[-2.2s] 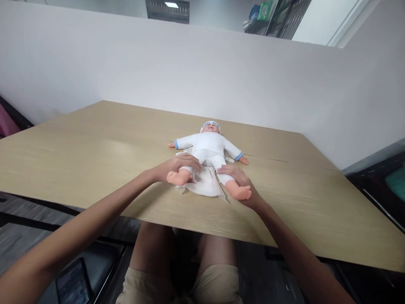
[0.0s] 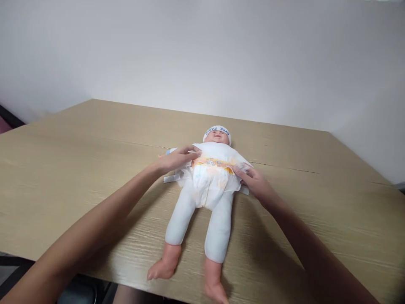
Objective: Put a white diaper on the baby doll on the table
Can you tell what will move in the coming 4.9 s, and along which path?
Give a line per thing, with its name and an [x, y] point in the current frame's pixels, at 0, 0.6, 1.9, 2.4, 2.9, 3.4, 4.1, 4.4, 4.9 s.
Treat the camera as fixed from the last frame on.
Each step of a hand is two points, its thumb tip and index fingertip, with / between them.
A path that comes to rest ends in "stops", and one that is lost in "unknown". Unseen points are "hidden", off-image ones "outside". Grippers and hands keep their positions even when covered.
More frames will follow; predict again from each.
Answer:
white diaper: [210, 180] [213, 193] [209, 182] [203, 180] [203, 183] [206, 188] [203, 182] [208, 188] [208, 184]
left hand: [202, 152]/[200, 157] [239, 186]/[234, 170] [189, 166]/[190, 163] [181, 176]/[175, 173] [181, 160]/[172, 169] [194, 156]/[197, 158] [190, 164]/[185, 160] [201, 230]/[197, 226] [206, 200]/[192, 201]
right hand: [234, 167]/[232, 170] [239, 185]/[249, 193] [228, 187]/[224, 169] [209, 180]/[204, 172] [190, 172]/[189, 170] [197, 160]/[196, 146] [217, 164]/[205, 157] [212, 227]/[212, 227] [211, 202]/[214, 205]

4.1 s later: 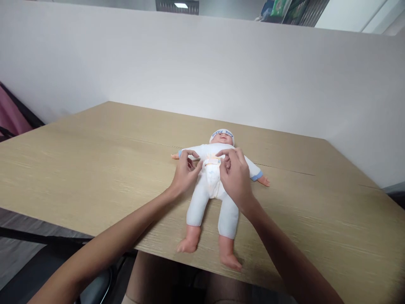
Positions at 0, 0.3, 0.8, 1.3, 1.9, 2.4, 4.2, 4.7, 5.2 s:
baby doll in white outfit: [216, 167] [216, 167] [216, 167] [216, 167] [216, 167] [216, 167] [250, 250] outside outside
white diaper: [213, 177] [218, 180] [219, 177] [218, 171] [217, 172] [217, 172] [271, 285] [271, 285] outside
left hand: [203, 161]/[198, 157] [213, 214]/[208, 212] [215, 192]/[203, 192] [214, 187]/[208, 188] [210, 183]/[199, 174] [210, 178]/[209, 180] [188, 243]/[179, 211] outside outside
right hand: [226, 160]/[216, 155] [222, 211]/[221, 212] [220, 194]/[221, 197] [218, 191]/[221, 189] [223, 183]/[230, 184] [223, 183]/[228, 192] [269, 196]/[255, 176] outside outside

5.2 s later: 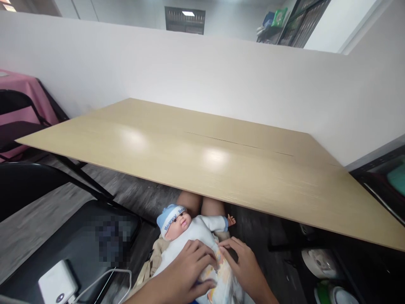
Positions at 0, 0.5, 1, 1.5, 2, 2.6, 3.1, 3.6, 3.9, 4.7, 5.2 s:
baby doll in white outfit: [199, 249] [200, 245] [194, 252] [196, 252] [190, 250] [186, 249] [185, 243] [184, 243] [182, 242] [180, 259] [175, 265]
white diaper: [221, 279] [224, 267] [233, 285] [233, 252] [232, 231] [222, 220] [221, 227] [222, 226] [223, 218] stops
left hand: [212, 286]/[215, 270] [212, 288]/[211, 288] [238, 290]/[236, 268] [246, 285]/[243, 259] [236, 290]/[236, 261] [230, 296]/[231, 268] [232, 286]/[233, 262] [235, 287]/[235, 263] [234, 271]/[234, 267] [233, 301]/[222, 292] outside/[224, 302]
right hand: [222, 247]/[217, 249] [223, 237]/[217, 233] unknown

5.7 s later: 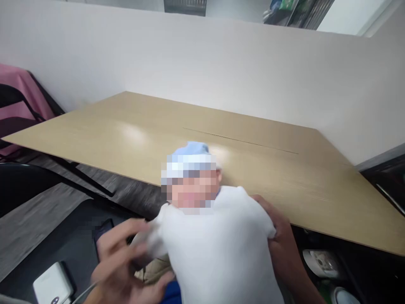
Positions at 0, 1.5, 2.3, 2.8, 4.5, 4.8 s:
baby doll in white outfit: [218, 249] [223, 172] [224, 146] [225, 145] [223, 139] [223, 139]
white diaper: [221, 220] [221, 220] hidden hidden [225, 256] [217, 234]
left hand: [170, 249]/[162, 219] [200, 155]/[191, 152] [203, 134]/[199, 127] [202, 133]/[200, 126] [225, 244]/[223, 235] [211, 263]/[208, 234]
right hand: [244, 225]/[236, 208] [251, 167]/[253, 167] [244, 142]/[247, 141] [244, 141]/[248, 136] [232, 245]/[229, 241] [227, 267]/[229, 252]

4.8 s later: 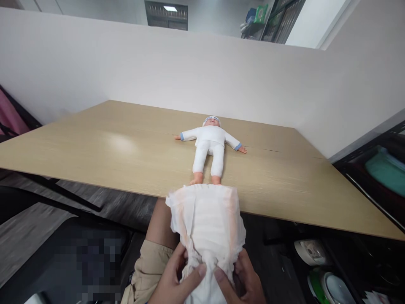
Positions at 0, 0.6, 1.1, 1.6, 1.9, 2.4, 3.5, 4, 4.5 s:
baby doll in white outfit: [209, 144] [209, 144] [209, 144] [209, 144] [209, 144] [212, 141] [217, 126] [211, 132] [211, 139]
white diaper: [208, 236] [204, 215] [203, 210] [205, 201] [204, 202] [203, 198] hidden [205, 167] [205, 167]
left hand: [202, 265]/[199, 238] [199, 227]/[200, 226] [198, 241]/[199, 234] [188, 196]/[190, 197] [197, 173]/[220, 169] [215, 173]/[222, 173] [220, 130]/[224, 125] [219, 145]/[221, 139] [195, 165]/[203, 157]
right hand: [217, 268]/[220, 253] [215, 225]/[227, 213] [195, 208]/[197, 186] [196, 208]/[195, 187] [197, 207]/[195, 187] [200, 206]/[197, 186] unknown

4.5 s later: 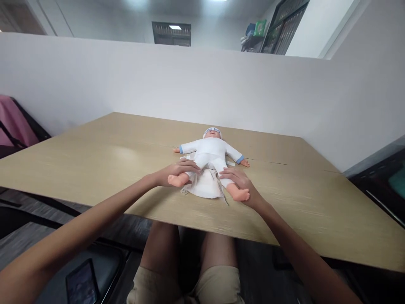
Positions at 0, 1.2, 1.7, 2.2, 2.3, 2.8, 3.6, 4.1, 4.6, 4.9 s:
white diaper: [205, 184] [208, 178] [211, 156] [210, 165] [210, 166] [210, 173] [211, 172] [210, 172] [209, 166] [204, 167]
left hand: [193, 184]/[202, 174] [194, 179]/[195, 178] [205, 141]/[202, 143] [203, 149]/[202, 154] [203, 147]/[201, 151] [225, 159]/[224, 157] [226, 169]/[225, 157] [226, 170]/[225, 155] [192, 158]/[193, 153] [189, 166]/[184, 166]

